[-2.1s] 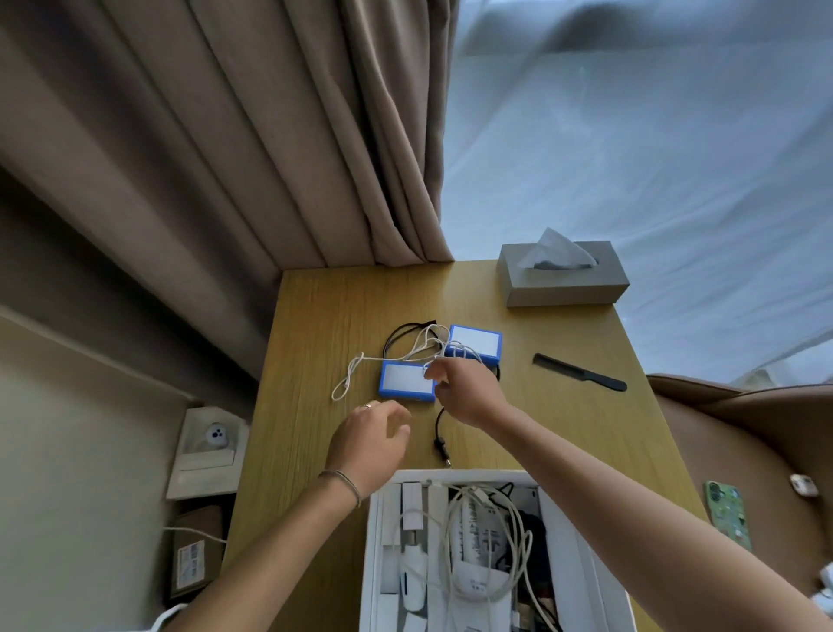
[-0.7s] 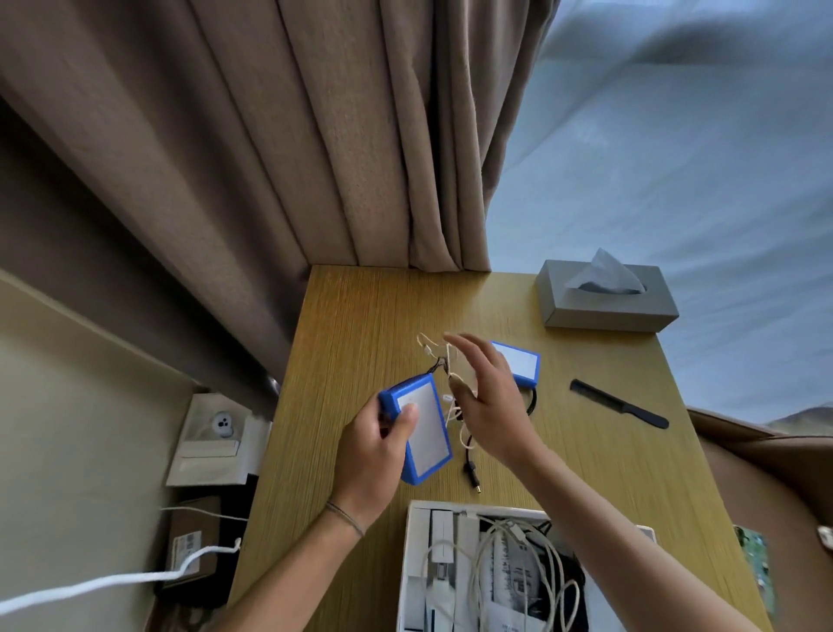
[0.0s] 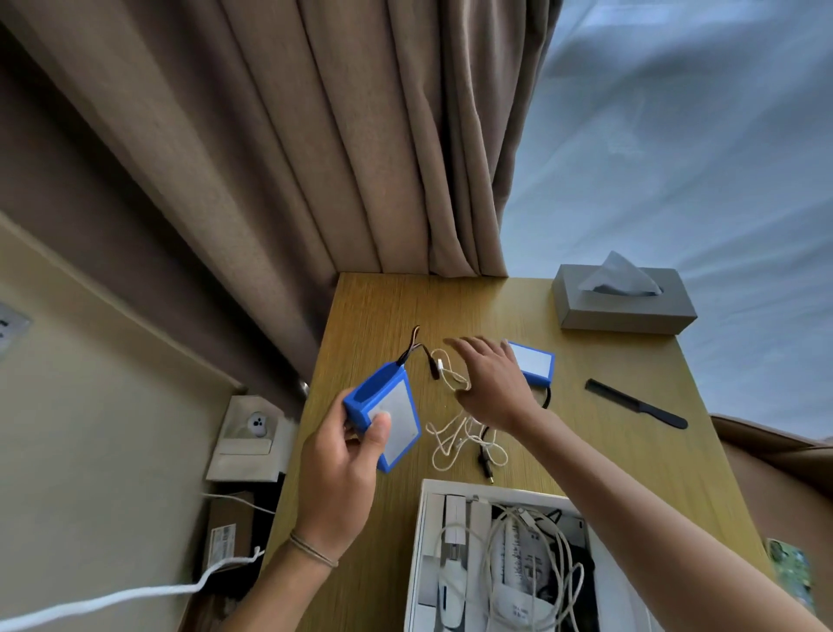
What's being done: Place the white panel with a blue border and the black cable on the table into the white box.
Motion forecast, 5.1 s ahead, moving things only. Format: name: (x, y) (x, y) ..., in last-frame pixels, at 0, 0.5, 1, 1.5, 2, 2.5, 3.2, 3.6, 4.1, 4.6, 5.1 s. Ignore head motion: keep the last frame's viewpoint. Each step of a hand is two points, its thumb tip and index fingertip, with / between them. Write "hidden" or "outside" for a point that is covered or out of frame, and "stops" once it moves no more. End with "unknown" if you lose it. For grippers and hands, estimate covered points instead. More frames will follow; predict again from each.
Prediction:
white panel with blue border and black cable: (388, 417) (383, 415) (457, 500) (501, 562) (506, 555) (498, 554) (484, 560) stops
left hand: (386, 412)/(387, 407) (363, 406)/(371, 387) (454, 491)/(459, 478) (521, 612)/(509, 504) (520, 619)/(524, 518) (501, 618)/(518, 521) (519, 483)/(530, 455) (531, 395)/(542, 377) (522, 381)/(537, 343) (519, 365)/(532, 327) (534, 378)/(533, 340)
right hand: (456, 391)/(443, 339) (431, 372)/(418, 399) (486, 527)/(482, 544) (523, 591)/(525, 615) (539, 577)/(550, 599) (570, 582)/(599, 599) (564, 466)/(563, 476) (579, 401)/(570, 400) (580, 400)/(571, 400) (577, 405)/(570, 391) (578, 406)/(582, 385)

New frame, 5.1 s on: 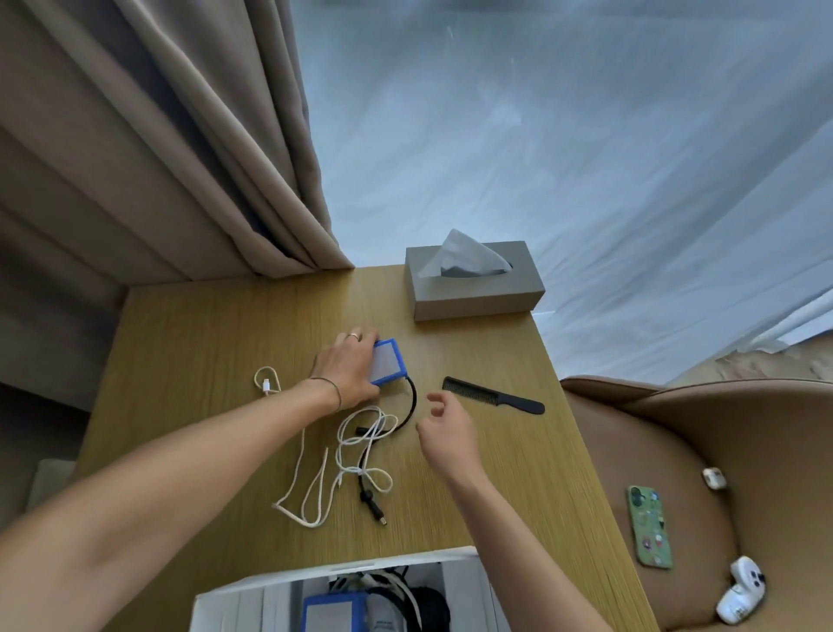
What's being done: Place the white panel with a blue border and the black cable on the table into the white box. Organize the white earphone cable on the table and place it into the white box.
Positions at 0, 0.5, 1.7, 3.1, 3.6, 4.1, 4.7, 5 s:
white panel with blue border and black cable: (383, 362) (356, 334) outside outside stops
white earphone cable: (345, 450) (345, 450) (345, 450) (345, 450) (346, 453) (346, 470) (221, 479) (126, 484)
left hand: (381, 390)/(376, 345) (371, 372)/(343, 318) outside/(371, 571) outside/(365, 609) (338, 515)/(309, 516) (305, 473)/(315, 494) outside/(51, 503) outside
right hand: (424, 420)/(430, 392) (412, 374)/(401, 391) outside (414, 626)/outside (376, 535)/(372, 544) (372, 524)/(366, 505) (209, 525)/(251, 463) (245, 565)/outside

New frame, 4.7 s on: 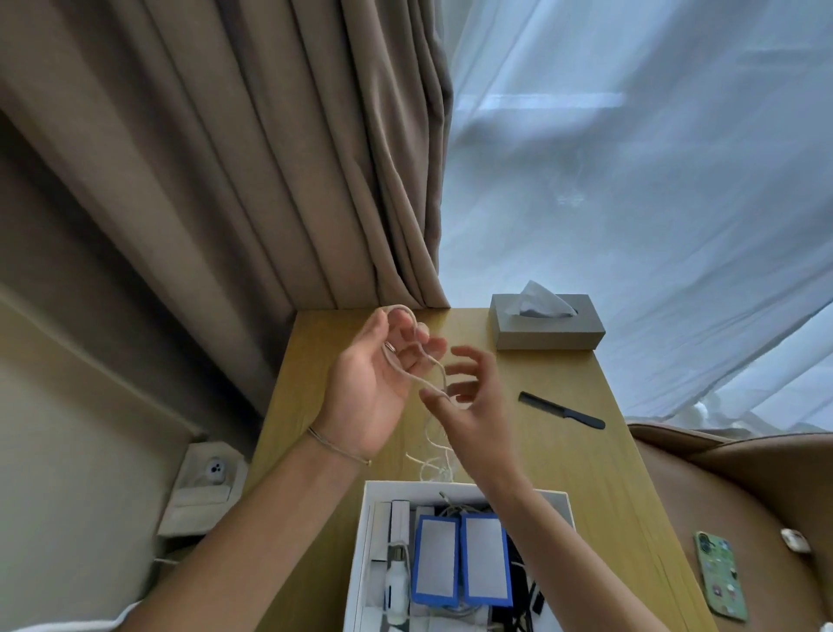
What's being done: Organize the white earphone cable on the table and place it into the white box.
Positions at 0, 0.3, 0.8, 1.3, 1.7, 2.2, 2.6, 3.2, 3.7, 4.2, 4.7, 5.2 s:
white earphone cable: (423, 371) (385, 364) (452, 418) (401, 416) (428, 425) (429, 449) (425, 466) (458, 478) (434, 466) (384, 449) (472, 528) (482, 584)
left hand: (387, 314)/(415, 326) (328, 290)/(345, 263) (479, 427)/(461, 448) (395, 363)/(440, 364) (436, 423)/(444, 445) (427, 408)/(435, 467) (433, 415)/(427, 481) (504, 508)/(480, 515) (444, 442)/(453, 501) (400, 435)/(407, 477) (506, 525)/(500, 530) (505, 603)/(487, 628)
right hand: (421, 387)/(441, 362) (442, 401)/(447, 429) (453, 383)/(463, 413) (436, 429)/(433, 446) (437, 459)/(434, 474) (455, 425)/(446, 423) (442, 444)/(428, 446) (464, 434)/(451, 434) (459, 447)/(453, 418) (487, 570)/(471, 546) (490, 506)/(476, 487) (516, 569)/(499, 570)

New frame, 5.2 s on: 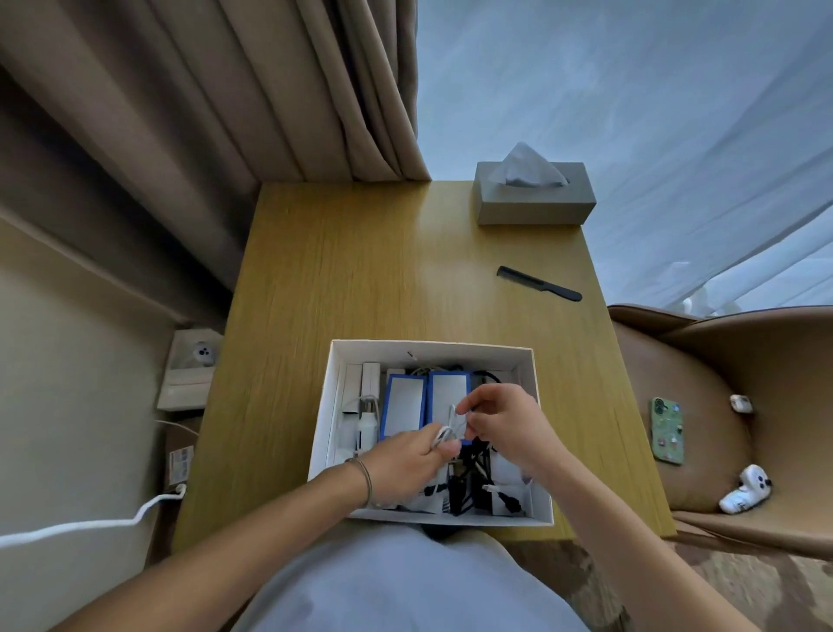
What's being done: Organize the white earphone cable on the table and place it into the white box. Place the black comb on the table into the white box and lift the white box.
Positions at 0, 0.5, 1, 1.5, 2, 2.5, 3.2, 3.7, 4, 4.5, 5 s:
white panel with blue border and black cable: (448, 401) (448, 401) (448, 401) (448, 401) (448, 401) (448, 401) (448, 401) (448, 401) (448, 401) (450, 408) (458, 417)
white earphone cable: (446, 431) (442, 448) (431, 466) (421, 465) (421, 465) (421, 465) (421, 465) (421, 465) (421, 465) (420, 464) (420, 473)
black comb: (539, 284) (539, 284) (539, 284) (539, 284) (531, 278) (524, 275) (414, 370) (394, 394) (394, 394) (397, 399) (404, 405)
left hand: (462, 439)/(445, 460) (434, 450)/(417, 475) (415, 400)/(420, 400) (349, 350)/(353, 359) (351, 347)/(355, 350) (347, 347)/(352, 355) (337, 346)/(341, 370) (343, 374)/(338, 365) (333, 411)/(313, 429) (328, 413)/(313, 449) (329, 410)/(310, 449)
right hand: (475, 414)/(459, 414) (500, 441)/(478, 439) (489, 391)/(484, 400) (532, 279)/(526, 279) (527, 285)/(540, 278) (512, 273)/(512, 274) (445, 376)/(444, 381) (448, 366)/(451, 374) (506, 386)/(533, 417) (531, 412)/(548, 442) (549, 425)/(565, 462)

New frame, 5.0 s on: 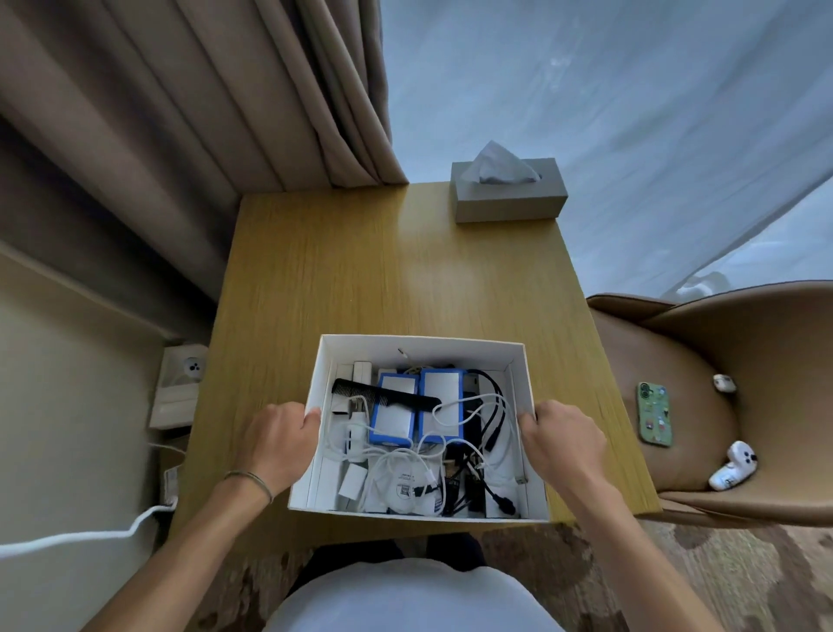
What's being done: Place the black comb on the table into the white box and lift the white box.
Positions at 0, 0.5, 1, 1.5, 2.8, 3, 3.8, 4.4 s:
white panel with blue border and black cable: (394, 409) (399, 427) (442, 570) outside hidden hidden hidden hidden
white panel with blue border and black cable: (441, 405) (448, 447) (493, 631) outside hidden hidden hidden hidden
white earphone cable: (409, 464) (394, 489) (410, 622) outside hidden hidden hidden hidden
black comb: (387, 396) (386, 416) (435, 568) outside hidden hidden hidden hidden
open white box: (420, 429) (407, 470) outside outside hidden hidden hidden hidden
left hand: (314, 405)/(296, 444) (314, 394)/(280, 428) (373, 484)/(325, 510) outside unknown
right hand: (529, 407)/(545, 441) (542, 500)/(541, 549) outside outside unknown

